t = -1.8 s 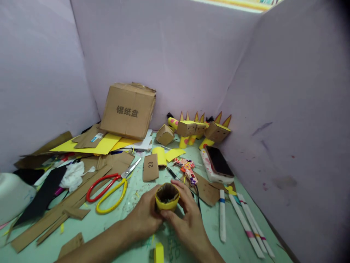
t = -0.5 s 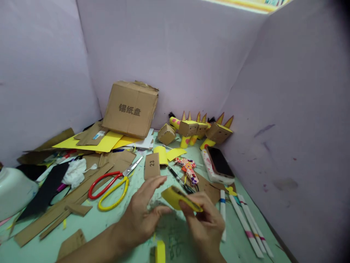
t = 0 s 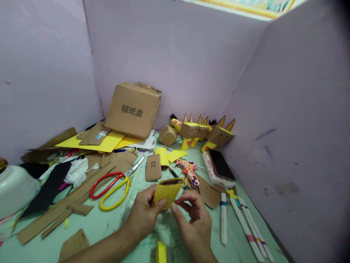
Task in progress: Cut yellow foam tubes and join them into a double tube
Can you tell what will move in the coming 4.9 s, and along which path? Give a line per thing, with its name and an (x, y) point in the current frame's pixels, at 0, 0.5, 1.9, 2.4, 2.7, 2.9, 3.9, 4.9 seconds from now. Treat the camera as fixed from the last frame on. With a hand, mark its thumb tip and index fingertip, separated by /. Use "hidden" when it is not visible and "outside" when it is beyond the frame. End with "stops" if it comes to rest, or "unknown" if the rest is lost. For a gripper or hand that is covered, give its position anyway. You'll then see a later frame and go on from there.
yellow-covered cardboard tube, brown inside: (167, 194) (172, 204) (175, 208) (175, 209) (175, 209) (177, 208) (176, 211) (175, 213)
scissors with red and yellow handles: (118, 183) (118, 183) (124, 180) (121, 175) (118, 171) (128, 186) (135, 206) hidden
left hand: (168, 198)/(170, 192) (168, 206)/(171, 205) (120, 184)/(124, 178) unknown
right hand: (174, 205)/(180, 198) (171, 204)/(170, 200) (169, 206)/(167, 202) (167, 209)/(164, 204) (169, 209)/(165, 201) (169, 208)/(167, 201) (170, 215)/(166, 214) (171, 216)/(166, 220)

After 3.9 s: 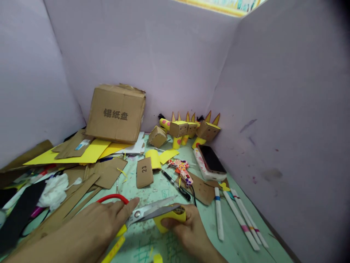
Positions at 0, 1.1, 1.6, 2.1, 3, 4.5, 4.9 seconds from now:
yellow-covered cardboard tube, brown inside: (170, 218) (169, 220) (168, 216) (171, 210) (164, 203) (134, 190) (151, 210)
yellow-covered cardboard tube, grey inside: (153, 159) (153, 159) (153, 159) (153, 159) (153, 159) (154, 136) (169, 204)
scissors with red and yellow handles: (126, 220) hidden hidden (108, 191) (99, 201) stops
right hand: (164, 224)/(159, 224) (165, 225)/(160, 231) (164, 222)/(159, 220) (159, 217)/(159, 201) unknown

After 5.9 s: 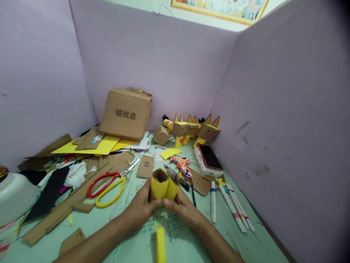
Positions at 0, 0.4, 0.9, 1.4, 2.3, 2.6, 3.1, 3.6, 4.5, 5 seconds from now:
yellow-covered cardboard tube, brown inside: (159, 185) (159, 188) (153, 183) (150, 185) (154, 185) (154, 185) (158, 190) (167, 198) (177, 201) (154, 175)
yellow-covered cardboard tube, grey inside: (174, 187) (173, 188) (174, 185) (172, 187) (168, 184) (170, 184) (174, 189) (184, 195) (196, 200) (165, 178)
left hand: (163, 199)/(163, 180) (163, 189)/(163, 177) (164, 198)/(158, 179) (146, 186)/(132, 159) (155, 203)/(158, 186) (154, 202)/(157, 188) (158, 207)/(160, 192) (170, 217)/(170, 192) (182, 222)/(181, 198) (156, 175)/(160, 174)

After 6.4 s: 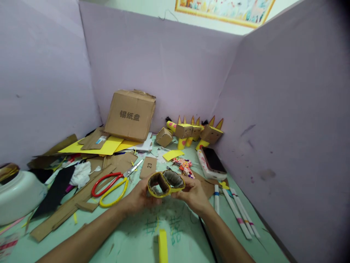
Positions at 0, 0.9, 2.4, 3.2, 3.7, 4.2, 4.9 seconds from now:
yellow-covered cardboard tube, brown inside: (158, 186) (157, 190) (148, 177) (139, 172) stops
yellow-covered cardboard tube, grey inside: (174, 181) (173, 192) (179, 190) (161, 200) (160, 193) (160, 209) (159, 206)
left hand: (164, 201)/(169, 183) (165, 195)/(163, 177) (151, 178)/(143, 164) (155, 197)/(161, 189) (153, 190)/(155, 185) (162, 210)/(157, 208) (162, 202)/(153, 208)
right hand: (170, 194)/(167, 182) (164, 195)/(168, 179) (164, 203)/(171, 185) (160, 216)/(162, 186) (182, 192)/(174, 186) (173, 214)/(172, 214) (179, 207)/(179, 212)

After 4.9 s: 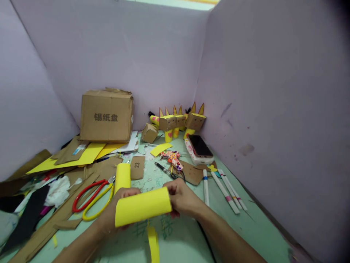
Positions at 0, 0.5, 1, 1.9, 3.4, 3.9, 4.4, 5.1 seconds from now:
yellow-covered cardboard tube, brown inside: (122, 177) (122, 177) (121, 178) (135, 183) (144, 177) (140, 183) (131, 182) (127, 182)
yellow-covered cardboard tube, grey inside: (143, 207) (156, 188) (155, 176) (154, 175) (166, 167) (164, 173) (149, 196) (153, 190)
left hand: (146, 202)/(138, 210) (128, 184)/(126, 187) (129, 174)/(119, 162) (140, 175)/(140, 167) (129, 175)/(133, 179) (137, 186)/(133, 196) (135, 182)/(132, 194) (134, 185)/(124, 198)
right hand: (164, 202)/(164, 208) (167, 191)/(166, 190) (158, 183)/(159, 180) (151, 189)/(146, 190) (161, 179)/(161, 172) (159, 185)/(157, 176) (154, 201)/(144, 190) (154, 196)/(146, 189)

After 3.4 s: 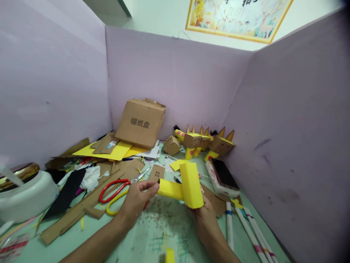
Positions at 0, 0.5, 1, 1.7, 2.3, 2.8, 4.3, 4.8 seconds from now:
yellow-covered cardboard tube, brown inside: (171, 189) (168, 194) (159, 190) (157, 189) (150, 180) (154, 181) (154, 181) (136, 178)
yellow-covered cardboard tube, grey inside: (191, 186) (189, 190) (174, 210) (179, 205) (187, 197) (176, 207) (179, 205) (183, 183)
left hand: (160, 183)/(159, 187) (166, 196)/(160, 205) (163, 191)/(158, 202) (164, 194)/(153, 204) (154, 189)/(152, 173) (169, 203)/(165, 209) (169, 202)/(156, 217) (139, 166)/(120, 160)
right hand: (186, 196)/(185, 188) (182, 201)/(181, 192) (179, 217)/(171, 203) (179, 212)/(172, 201) (180, 203)/(177, 205) (192, 208)/(184, 200) (183, 203)/(184, 208) (194, 192)/(190, 187)

